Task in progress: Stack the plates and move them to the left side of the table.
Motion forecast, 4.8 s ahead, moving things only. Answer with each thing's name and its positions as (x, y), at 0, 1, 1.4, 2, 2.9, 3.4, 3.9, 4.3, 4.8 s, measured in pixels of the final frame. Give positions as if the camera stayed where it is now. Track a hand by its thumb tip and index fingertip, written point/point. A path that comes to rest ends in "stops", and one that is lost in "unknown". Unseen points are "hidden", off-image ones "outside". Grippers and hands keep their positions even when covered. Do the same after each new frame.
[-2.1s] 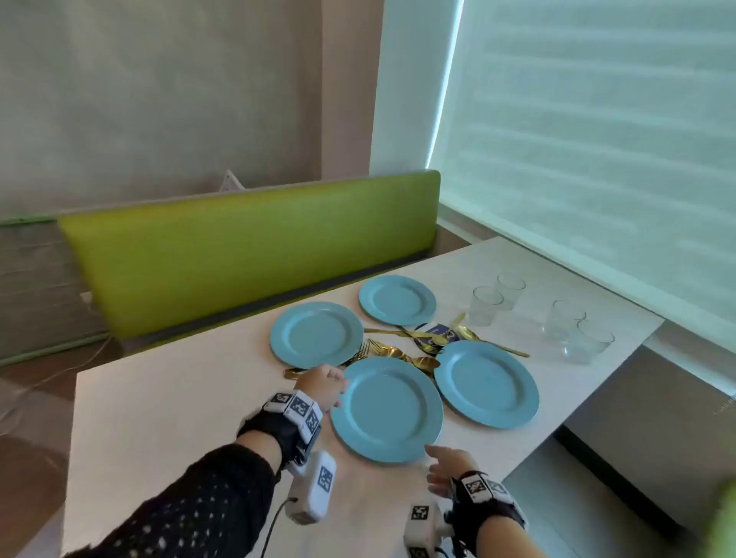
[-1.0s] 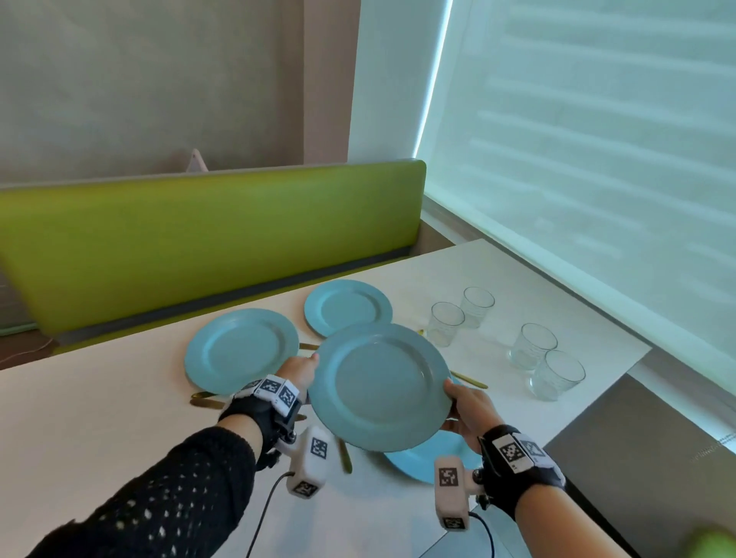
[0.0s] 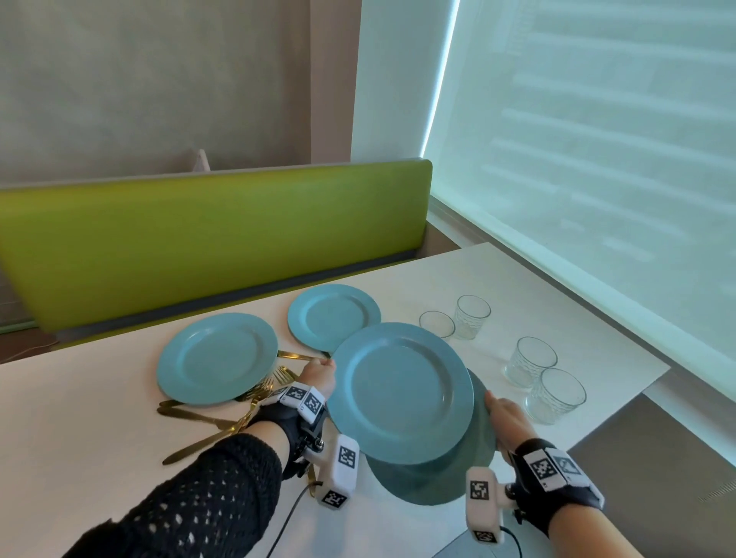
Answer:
light blue plate: (400, 392) (298, 357) (290, 363) (257, 325) (277, 305) (258, 304) (249, 305) (174, 352) (39, 434)
light blue plate: (217, 358) (217, 358) (212, 344) (205, 323) hidden hidden hidden hidden hidden
light blue plate: (333, 316) (333, 316) (333, 316) (333, 316) (333, 316) (347, 313) (328, 297) hidden hidden
left hand: (328, 360)/(329, 365) (226, 328)/(226, 333) unknown
right hand: (480, 392)/(472, 417) (362, 337)/(353, 344) (357, 341)/(349, 345) (322, 299)/(311, 308) (349, 288)/(343, 303) (370, 309)/(371, 324) (340, 291)/(336, 301) (253, 345)/(254, 351) (154, 392)/(150, 410)

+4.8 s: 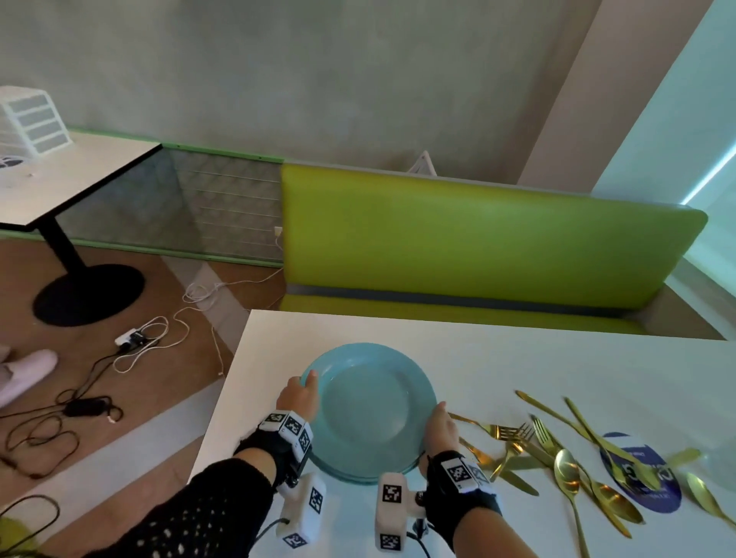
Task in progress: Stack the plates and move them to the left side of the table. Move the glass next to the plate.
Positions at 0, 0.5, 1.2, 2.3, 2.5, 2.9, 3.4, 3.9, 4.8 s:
light blue plate: (368, 408) (320, 407) (306, 372) (304, 361) stops
clear drinking glass: outside outside outside outside outside outside outside (702, 399) (580, 399)
clear drinking glass: outside outside outside outside outside outside outside outside (728, 432)
left hand: (311, 372)/(300, 384) (264, 363)/(256, 385) (245, 333)/(244, 358) (600, 379)/(590, 373) (634, 390)/(626, 384) (675, 412)/(657, 399) outside/(723, 415) (722, 432)/(670, 393) (615, 435)/(558, 397)
right hand: (438, 402)/(418, 412) (379, 412)/(366, 408) (350, 364)/(350, 366) outside (731, 480)/outside (718, 466)/outside outside/(733, 429) outside (680, 448)/(711, 426)

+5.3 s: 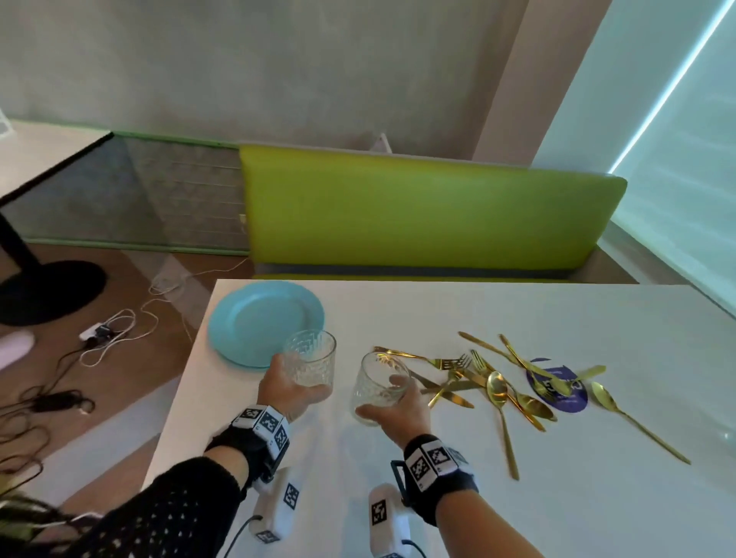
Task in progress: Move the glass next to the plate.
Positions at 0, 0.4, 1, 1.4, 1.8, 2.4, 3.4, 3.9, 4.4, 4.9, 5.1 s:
clear drinking glass: (309, 360) (238, 384) (228, 376) (230, 370) (225, 367) stops
clear drinking glass: (379, 385) (302, 391) (278, 376) (275, 368) stops
clear drinking glass: outside outside outside outside outside outside outside outside outside (672, 425) (596, 417)
clear drinking glass: outside outside outside outside outside outside outside outside outside outside (691, 474)
left hand: (327, 391)/(297, 361) (262, 414)/(236, 382) (243, 399)/(238, 381) (251, 388)/(234, 362) (262, 391)/(192, 352) (422, 340)/(398, 303) (697, 413)/(685, 398) outside/(724, 409) outside (706, 458)/(667, 405) (629, 457)/(592, 399)
right hand: (359, 410)/(390, 380) (286, 421)/(320, 387) (266, 407)/(298, 371) (274, 398)/(296, 365) (284, 403)/(315, 359) (497, 416)/(529, 391) outside outside outside outside (644, 481)/(690, 473)

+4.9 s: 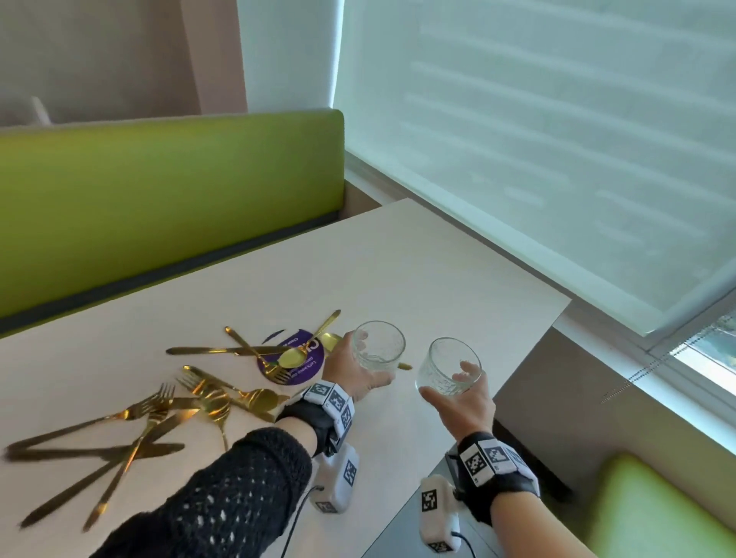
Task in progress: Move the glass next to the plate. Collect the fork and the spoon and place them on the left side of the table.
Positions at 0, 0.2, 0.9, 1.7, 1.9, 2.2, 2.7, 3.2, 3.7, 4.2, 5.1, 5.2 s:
clear drinking glass: (376, 351) (285, 398) outside outside outside outside outside stops
clear drinking glass: (449, 368) (354, 429) outside outside outside outside outside stops
gold fork: (98, 421) (98, 421) (98, 421) (98, 421) (98, 421) (98, 421) (98, 421) (98, 421) (110, 417) (118, 422) (47, 390) (54, 393)
left hand: (395, 375)/(367, 335) (307, 435)/(276, 380) outside outside outside outside outside outside (69, 421)/(80, 407) (89, 419)/(98, 417) (38, 404)/(37, 408) (44, 408)/(45, 411)
right hand: (423, 388)/(457, 365) (336, 443)/(378, 403) outside outside outside outside outside (114, 535)/(150, 492) (209, 431)/(218, 420) (187, 444)/(196, 435) (125, 445)/(145, 452) (124, 450)/(140, 458)

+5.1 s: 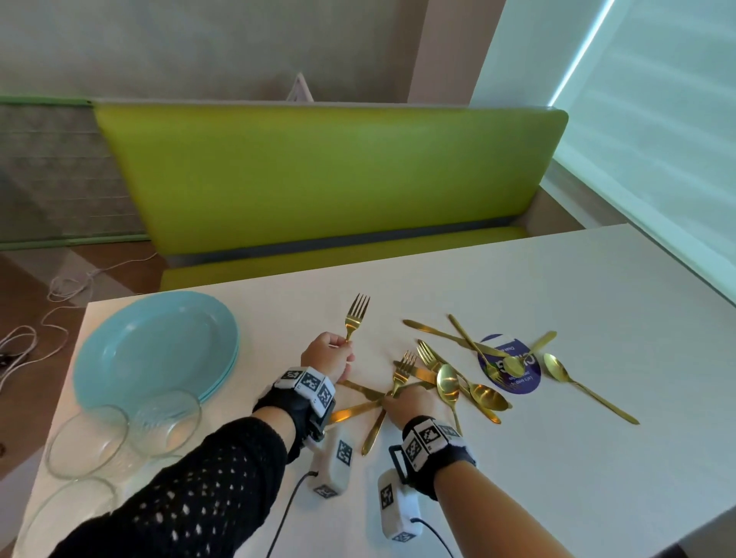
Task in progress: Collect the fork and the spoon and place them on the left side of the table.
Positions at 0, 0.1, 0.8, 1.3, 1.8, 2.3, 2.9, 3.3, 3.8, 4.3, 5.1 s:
gold fork: (350, 330) (353, 334) (384, 352) (399, 363) (388, 356) (378, 356) (381, 346) (400, 345) (384, 340) (381, 343) (393, 389)
gold fork: (389, 400) (390, 402) (404, 360) (403, 372) hidden hidden hidden hidden hidden hidden hidden
gold fork: (437, 365) (437, 365) (437, 365) (437, 365) (437, 365) (437, 368) (421, 345) (404, 350) hidden hidden hidden
gold fork: (475, 349) (475, 349) (475, 349) (475, 349) (475, 349) (475, 349) (475, 349) (475, 349) (475, 349) (467, 340) (410, 375)
left hand: (348, 340)/(348, 344) (351, 345)/(351, 347) (393, 357)/(396, 357) (408, 366)/(413, 368) (391, 362)/(400, 365) (384, 359)/(394, 365) (387, 351)/(399, 357) (411, 348)/(420, 355) (394, 342)/(400, 347) (390, 343)/(399, 349) (410, 377)/(416, 384)
right hand: (393, 395)/(398, 404) (392, 398)/(396, 408) (399, 370)/(405, 381) (408, 377)/(416, 389) (468, 389)/(464, 388) (465, 388)/(468, 387) (417, 355)/(426, 366) (403, 365)/(413, 373) (485, 353)/(489, 355) (477, 355)/(482, 357) (414, 351)/(412, 346)

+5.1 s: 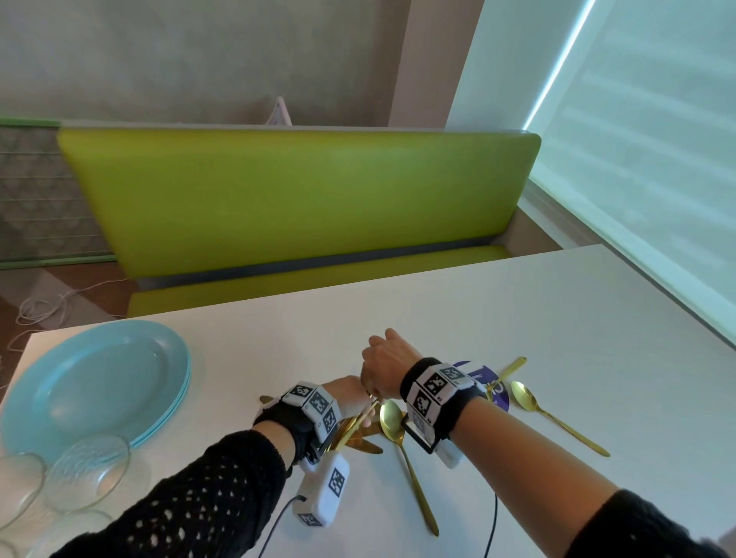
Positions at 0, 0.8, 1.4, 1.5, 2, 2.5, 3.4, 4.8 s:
gold fork: (354, 422) (366, 401) (370, 404) (370, 403) (382, 399) (369, 393) (347, 369) (375, 374)
gold spoon: (405, 453) (405, 453) (412, 461) (414, 435) (393, 407) (376, 389) (355, 361) (391, 363)
left hand: (366, 411)/(372, 419) (366, 414)/(372, 413) (375, 422)/(372, 412) (376, 417)/(377, 412) (392, 403)/(396, 406) (377, 391)/(380, 395) (351, 369)/(354, 372) (381, 392)/(384, 382)
right hand: (369, 385)/(369, 378) (404, 425)/(412, 425) (410, 449)/(417, 461) (410, 430)/(414, 444) (392, 407)/(391, 416) (389, 395)/(386, 400) (426, 380)/(424, 383) (488, 370)/(477, 361)

